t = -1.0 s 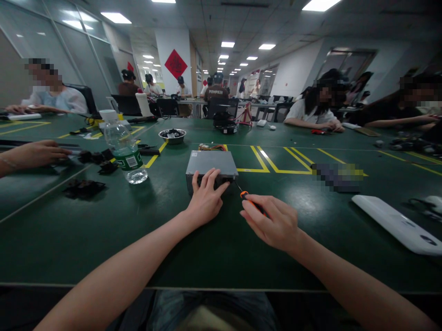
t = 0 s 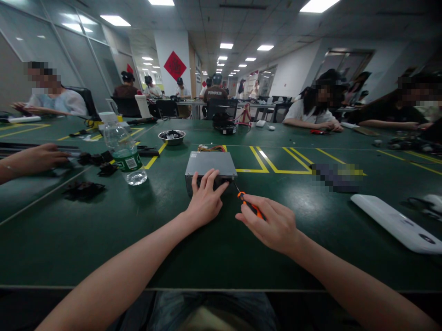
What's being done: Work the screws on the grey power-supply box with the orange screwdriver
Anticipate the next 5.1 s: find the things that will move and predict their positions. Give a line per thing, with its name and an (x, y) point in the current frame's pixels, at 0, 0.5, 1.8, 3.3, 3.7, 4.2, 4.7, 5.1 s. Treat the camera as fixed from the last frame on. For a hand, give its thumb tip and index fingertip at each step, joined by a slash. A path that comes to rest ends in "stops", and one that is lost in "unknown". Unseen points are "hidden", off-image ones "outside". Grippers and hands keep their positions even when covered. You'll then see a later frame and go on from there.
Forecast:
right hand: (241, 215)/(241, 210) (242, 214)/(242, 208) (247, 221)/(247, 210) (253, 221)/(252, 210) (251, 223)/(248, 207) stops

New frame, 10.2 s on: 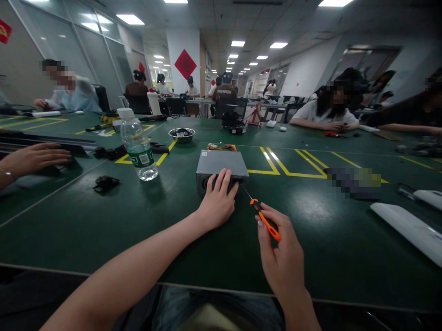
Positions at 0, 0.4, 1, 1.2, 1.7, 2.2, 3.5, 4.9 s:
orange and black screwdriver: (259, 210) (251, 207) (246, 205) stops
left hand: (233, 200)/(238, 183) (230, 200)/(237, 184) (230, 200)/(239, 188) (230, 201)/(240, 185) (232, 200)/(240, 182) (234, 199)/(240, 184) (223, 187)/(231, 182) (230, 198)/(241, 183)
right hand: (262, 226)/(261, 213) (255, 221)/(252, 207) (250, 217)/(246, 204) (248, 218)/(245, 204) (242, 214)/(248, 208) (246, 218)/(243, 205) (246, 223)/(239, 216) (243, 224)/(242, 222)

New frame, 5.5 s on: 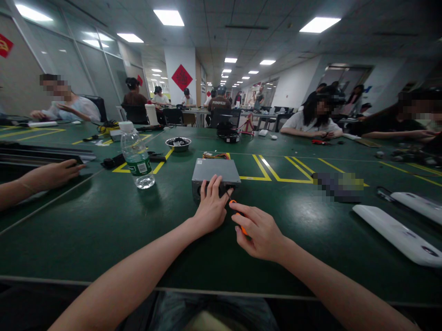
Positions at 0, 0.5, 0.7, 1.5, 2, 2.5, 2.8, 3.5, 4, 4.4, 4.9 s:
orange and black screwdriver: (235, 209) (236, 207) (236, 207) (237, 202) (240, 205) (239, 206) (236, 208) (240, 206) (237, 207) (238, 210) (257, 209)
left hand: (224, 205)/(233, 189) (223, 207)/(233, 188) (222, 206)/(232, 189) (220, 207)/(232, 190) (219, 210)/(231, 190) (219, 210)/(231, 191) (222, 207)/(233, 189) (217, 202)/(226, 195) (222, 189)/(225, 179) (222, 187)/(224, 180) (221, 191)/(226, 183)
right hand: (239, 228)/(232, 222) (238, 221)/(236, 217) (240, 222)/(236, 217) (242, 218)/(238, 210) (240, 220)/(237, 216) (236, 220)/(238, 217) (238, 224)/(232, 220) (242, 216)/(243, 211) (240, 220)/(237, 215) (240, 223)/(237, 220) (259, 217)/(257, 216)

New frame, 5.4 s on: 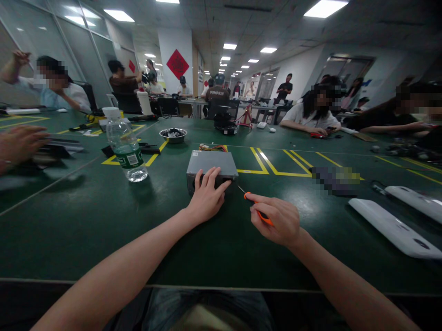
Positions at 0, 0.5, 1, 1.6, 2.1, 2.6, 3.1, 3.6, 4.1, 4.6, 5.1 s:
right hand: (254, 211)/(252, 209) (254, 211)/(252, 210) (243, 216)/(240, 213) (243, 221)/(236, 212) (244, 218)/(237, 211) (249, 213)/(241, 208) (248, 215)/(240, 208) (243, 220)/(233, 212) (245, 219)/(236, 213) (249, 214)/(241, 208) (250, 213)/(243, 205)

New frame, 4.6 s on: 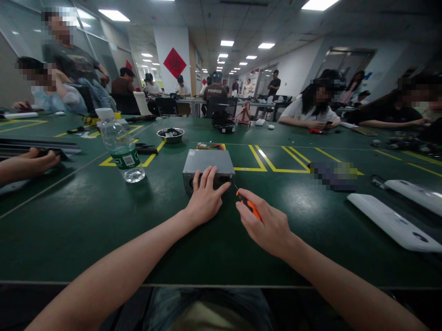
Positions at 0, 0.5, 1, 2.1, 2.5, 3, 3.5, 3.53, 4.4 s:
orange and black screwdriver: (243, 200) (243, 198) (243, 200) (244, 201) (238, 199) (235, 197) (235, 196) (235, 196) (226, 205)
right hand: (244, 212)/(236, 206) (246, 210)/(238, 202) (245, 210)/(235, 203) (245, 214)/(240, 212) (240, 210)/(236, 208) (238, 209)/(233, 205) (238, 208)/(233, 204) (238, 208)/(233, 205) (226, 220)/(217, 213)

